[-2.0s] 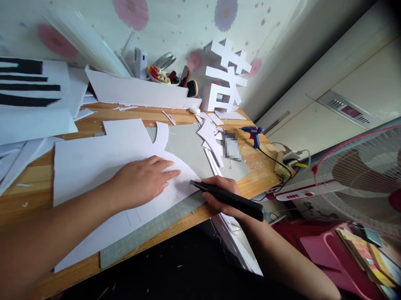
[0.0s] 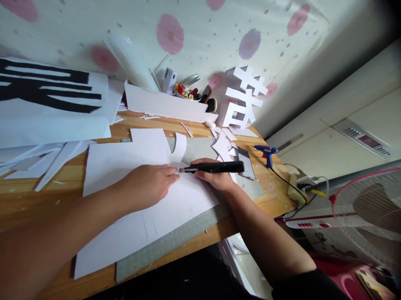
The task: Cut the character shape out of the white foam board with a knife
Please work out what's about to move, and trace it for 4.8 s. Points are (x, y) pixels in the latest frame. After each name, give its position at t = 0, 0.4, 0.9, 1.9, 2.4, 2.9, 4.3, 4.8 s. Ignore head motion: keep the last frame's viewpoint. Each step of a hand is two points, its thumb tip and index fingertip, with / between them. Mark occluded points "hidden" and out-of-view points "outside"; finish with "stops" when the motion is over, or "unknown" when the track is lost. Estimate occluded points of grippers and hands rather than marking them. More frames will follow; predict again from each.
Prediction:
black utility knife: (213, 167) (212, 169) (216, 171) (238, 204) (252, 228) (263, 226) (206, 199) (211, 218)
right hand: (193, 174)/(190, 165) (194, 175)/(188, 168) (196, 178)/(192, 170) (213, 201)/(211, 193) (225, 218)/(222, 210) (234, 214)/(232, 203) (186, 188)/(187, 181) (192, 203)/(190, 197)

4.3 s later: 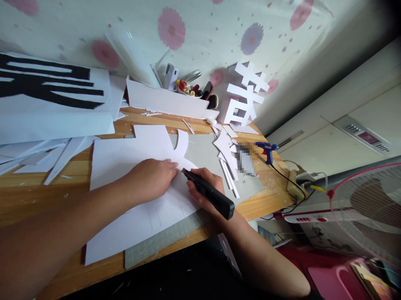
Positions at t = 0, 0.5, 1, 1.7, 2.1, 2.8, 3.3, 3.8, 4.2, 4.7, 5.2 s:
black utility knife: (209, 193) (214, 210) (229, 238) (260, 243) (236, 231) (244, 199) (220, 213) (217, 210) (218, 210) (228, 200) (241, 208)
large white foam board: (139, 187) (139, 187) (139, 187) (139, 187) (139, 187) (139, 187) (139, 187) (139, 187) (139, 187) (139, 184) (145, 177)
short white foam strip offcut: hidden hidden hidden (208, 206) (205, 209) (225, 170) (222, 166) stops
left hand: (163, 177)/(174, 175) (165, 178)/(174, 180) (164, 178)/(176, 176) (167, 177)/(172, 179) (170, 177)/(175, 174) (172, 179)/(178, 173) (174, 190)/(178, 171) (178, 203)/(188, 177) (178, 202)/(188, 178) (185, 205)/(193, 176) (190, 195)/(202, 172)
right hand: (189, 183)/(190, 176) (195, 197)/(193, 190) (205, 218)/(202, 208) (229, 220)/(230, 208) (213, 208)/(212, 193) (229, 182)/(231, 168) (210, 200)/(218, 182) (211, 199)/(215, 182) (213, 199)/(216, 183) (214, 195)/(228, 177) (218, 196)/(229, 182)

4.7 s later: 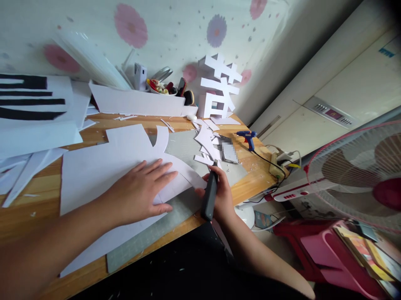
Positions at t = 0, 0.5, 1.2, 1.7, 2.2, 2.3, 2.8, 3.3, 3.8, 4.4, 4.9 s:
black utility knife: (211, 191) (222, 196) (220, 199) (233, 173) (207, 167) (205, 167) stops
large white foam board: (115, 190) (116, 181) (114, 189) (116, 187) (114, 184) stops
left hand: (170, 203)/(176, 174) (171, 192)/(181, 168) (163, 198)/(183, 184) (162, 204)/(178, 193) (171, 202)/(187, 198) (170, 201)/(186, 197) (168, 202)/(183, 197) (169, 202)/(184, 196) (169, 202)/(184, 196) (170, 202)/(184, 197) (166, 203)/(184, 197)
right hand: (196, 188)/(208, 169) (199, 188)/(209, 173) (200, 195)/(207, 179) (222, 173)/(211, 173) (194, 172)/(199, 174) (193, 172)/(198, 174) (191, 175)/(196, 175) (183, 184)/(194, 179) stops

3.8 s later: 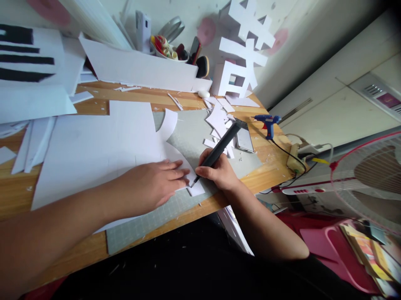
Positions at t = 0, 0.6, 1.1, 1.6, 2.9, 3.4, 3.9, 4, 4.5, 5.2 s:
black utility knife: (217, 152) (217, 152) (215, 152) (215, 149) (225, 144) (218, 155) (217, 155) (218, 153) (218, 150) (234, 144)
right hand: (192, 171)/(201, 167) (191, 171)/(201, 167) (190, 172)/(200, 167) (190, 171)/(201, 165) (198, 158)/(210, 158) (192, 168)/(203, 167) (190, 170)/(201, 169) (191, 170)/(202, 168) (191, 168)/(202, 165) (211, 153)/(216, 155)

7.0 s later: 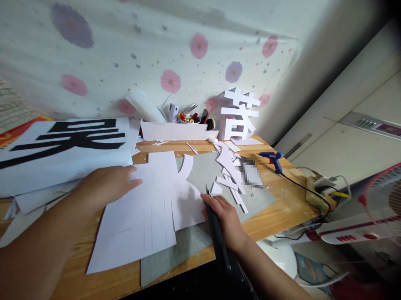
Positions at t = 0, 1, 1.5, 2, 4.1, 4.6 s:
black utility knife: (216, 233) (214, 226) (210, 221) (220, 213) (212, 200) (212, 200)
left hand: (138, 175)/(134, 173) (121, 182)/(122, 181) (117, 181)/(110, 189) (122, 179)/(119, 186) unknown
right hand: (204, 209)/(196, 197) (207, 206)/(200, 194) (206, 204)/(201, 192) (208, 201)/(207, 188) (255, 166)/(252, 165) (257, 165)/(256, 166)

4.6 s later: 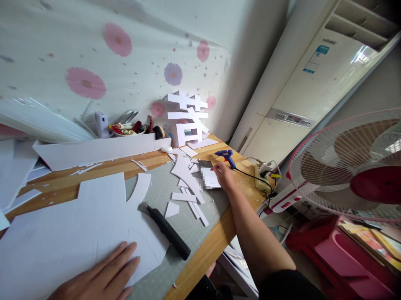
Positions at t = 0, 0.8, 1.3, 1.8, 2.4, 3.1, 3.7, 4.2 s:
black utility knife: (166, 230) (166, 230) (166, 230) (166, 230) (166, 230) (178, 210) (177, 216) (173, 219)
right hand: (215, 169)/(213, 169) (177, 208)/(163, 209) (218, 168)/(218, 167) (216, 174)/(214, 170) (185, 193)/(184, 187) (175, 199)/(172, 190) (144, 229)/(149, 211) (144, 232)/(142, 219)

